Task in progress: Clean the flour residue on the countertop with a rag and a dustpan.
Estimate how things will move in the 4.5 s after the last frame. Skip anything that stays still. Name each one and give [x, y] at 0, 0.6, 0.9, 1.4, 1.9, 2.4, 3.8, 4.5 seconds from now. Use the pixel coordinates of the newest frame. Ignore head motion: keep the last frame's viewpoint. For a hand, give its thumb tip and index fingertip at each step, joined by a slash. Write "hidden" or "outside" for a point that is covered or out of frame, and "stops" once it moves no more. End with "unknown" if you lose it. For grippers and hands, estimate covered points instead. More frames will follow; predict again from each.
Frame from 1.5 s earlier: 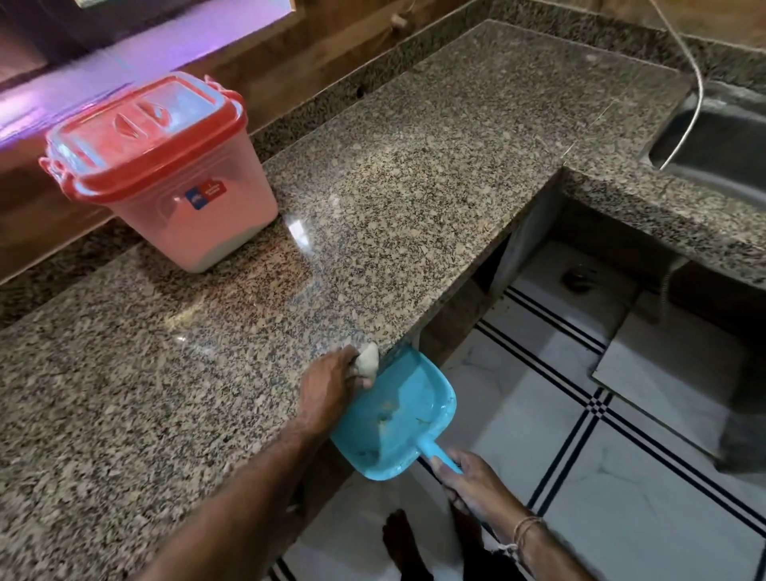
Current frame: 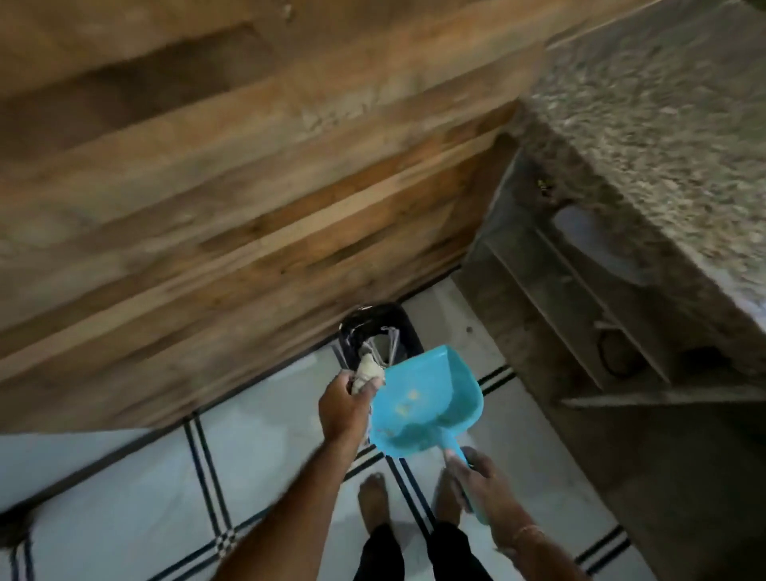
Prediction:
blue plastic dustpan: [425, 401] [389, 345] [387, 339] [380, 336] [380, 341] [380, 329] hidden hidden
off-white rag: [367, 373] [357, 357] [365, 361] [364, 361] [369, 361] [374, 355] outside [716, 215]
left hand: [378, 379]/[364, 386] [362, 358]/[357, 367] [370, 363]/[363, 372] [369, 364]/[364, 370] [375, 362]/[370, 368] [381, 359]/[373, 362] outside/[758, 204] [687, 218]/[690, 193]
right hand: [444, 462]/[452, 479] [396, 362]/[400, 376] [399, 373]/[403, 385] [407, 371]/[408, 379] [403, 380]/[415, 380] [404, 361]/[406, 366] outside [753, 220]/[742, 220]

